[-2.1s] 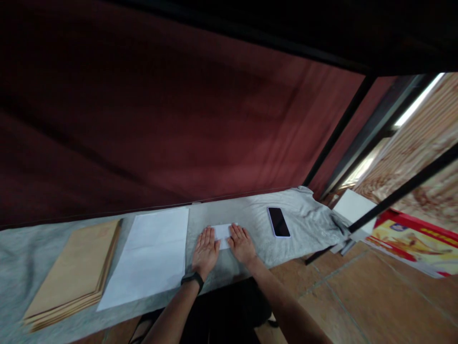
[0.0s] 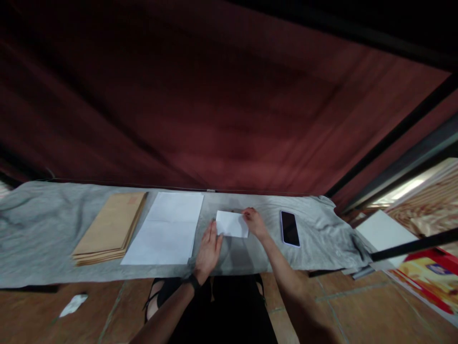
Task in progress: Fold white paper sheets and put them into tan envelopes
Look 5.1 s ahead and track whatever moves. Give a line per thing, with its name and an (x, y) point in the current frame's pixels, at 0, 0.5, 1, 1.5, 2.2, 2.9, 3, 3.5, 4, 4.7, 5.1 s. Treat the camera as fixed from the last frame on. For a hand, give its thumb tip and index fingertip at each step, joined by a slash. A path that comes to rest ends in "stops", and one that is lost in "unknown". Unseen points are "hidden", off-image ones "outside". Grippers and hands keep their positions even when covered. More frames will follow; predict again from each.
folded white paper: (232, 224) (236, 233) (235, 233) (233, 234) (234, 235) (239, 227) (241, 227) (238, 236) (235, 231) (237, 235) (238, 241)
left hand: (220, 238)/(215, 223) (219, 235)/(218, 223) (217, 239)/(221, 226) (232, 240)/(235, 228) (225, 242)/(220, 228) (215, 238)/(213, 227) (214, 238)/(213, 227) (230, 245)/(229, 244) (227, 243)/(231, 232) (227, 245)/(228, 250) (216, 240)/(223, 236)
right hand: (246, 216)/(241, 215) (241, 253)/(234, 251) (247, 249)/(238, 247) (240, 243)/(237, 232) (250, 234)/(248, 225) (251, 234)/(254, 239) (252, 236)/(255, 241) (245, 245)/(243, 243) (243, 236)/(238, 234) (251, 236)/(250, 237) (258, 228)/(250, 229)

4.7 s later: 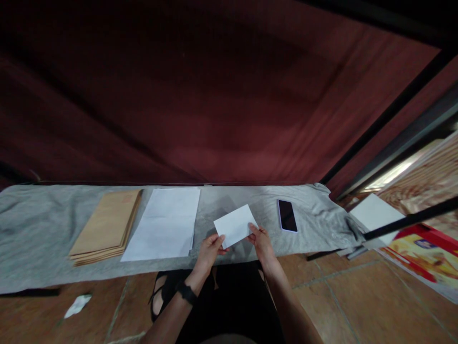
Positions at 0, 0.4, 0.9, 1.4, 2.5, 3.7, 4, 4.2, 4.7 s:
folded white paper: (235, 226) (237, 230) (231, 230) (232, 228) (228, 231) (230, 230) (231, 230) (230, 225) (221, 223)
left hand: (226, 236)/(228, 240) (215, 231)/(222, 227) (210, 233)/(223, 225) (225, 237)/(227, 224) (226, 256)/(226, 239) (225, 245)/(226, 235) (226, 247)/(226, 234) (220, 237)/(225, 231) (220, 231)/(220, 230)
right hand: (250, 225)/(248, 226) (256, 217)/(248, 219) (246, 224)/(245, 218) (225, 230)/(223, 221) (237, 233)/(241, 220) (246, 231)/(245, 224) (244, 227)/(243, 231) (247, 220)/(243, 223) (232, 229)/(232, 231)

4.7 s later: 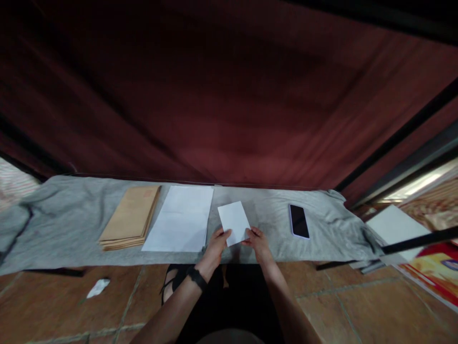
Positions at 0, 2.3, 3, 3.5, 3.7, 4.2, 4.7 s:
left hand: (234, 230)/(232, 229) (245, 224)/(247, 214) (237, 240)/(240, 225) (237, 230)/(236, 228) (232, 230)/(229, 225) (228, 234)/(226, 224) (229, 234)/(225, 225)
right hand: (245, 229)/(244, 231) (243, 235)/(242, 241) (241, 234)/(238, 239) (249, 233)/(253, 225) (248, 228)/(249, 224) (244, 231)/(243, 220) (241, 223)/(241, 212)

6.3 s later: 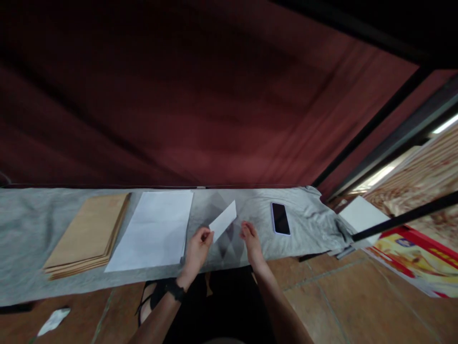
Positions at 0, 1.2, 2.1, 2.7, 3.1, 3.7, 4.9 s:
folded white paper: (223, 221) (226, 230) stops
left hand: (214, 233)/(212, 238) (209, 247)/(217, 244) (224, 248)/(227, 234) stops
right hand: (245, 226)/(240, 223) (235, 236)/(236, 240) (260, 230)/(267, 219) (277, 219)/(288, 221) (273, 216)/(286, 217) (273, 216)/(287, 215) (284, 228)/(293, 222)

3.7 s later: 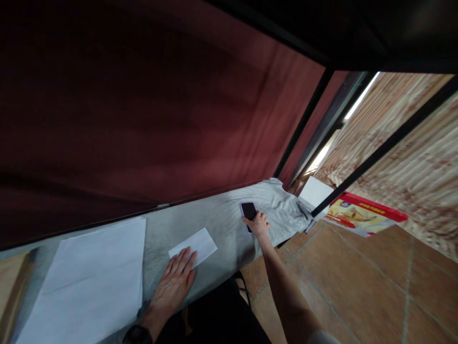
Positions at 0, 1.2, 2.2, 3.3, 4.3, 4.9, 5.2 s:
left hand: (193, 272)/(196, 255) (193, 272)/(197, 255) (193, 272)/(196, 255) (193, 273)/(196, 254) (193, 272)/(197, 255) (189, 272)/(190, 255) (182, 269)/(179, 253)
right hand: (244, 219)/(257, 214) (257, 227)/(264, 218) (247, 222)/(258, 216) (246, 223)/(257, 214) (240, 234)/(248, 222) (193, 262)/(189, 249) (197, 256)/(199, 241)

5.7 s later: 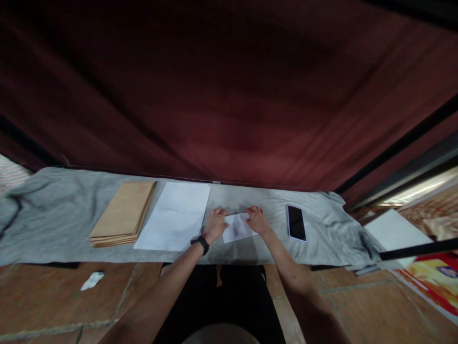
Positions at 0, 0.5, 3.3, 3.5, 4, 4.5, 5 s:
tan envelope: hidden hidden (47, 199) (29, 203) (176, 220) (201, 243) (210, 253)
left hand: (225, 223)/(227, 219) (226, 234)/(231, 233) (72, 221)/(64, 228) (128, 217)/(122, 218) (203, 236)/(198, 238) (208, 264)/(210, 238) (206, 275)/(219, 235)
right hand: (249, 219)/(243, 214) (260, 234)/(251, 232) (232, 241)/(235, 226) (233, 241)/(235, 226) (219, 228)/(216, 221) (229, 246)/(225, 249) (237, 252)/(233, 253)

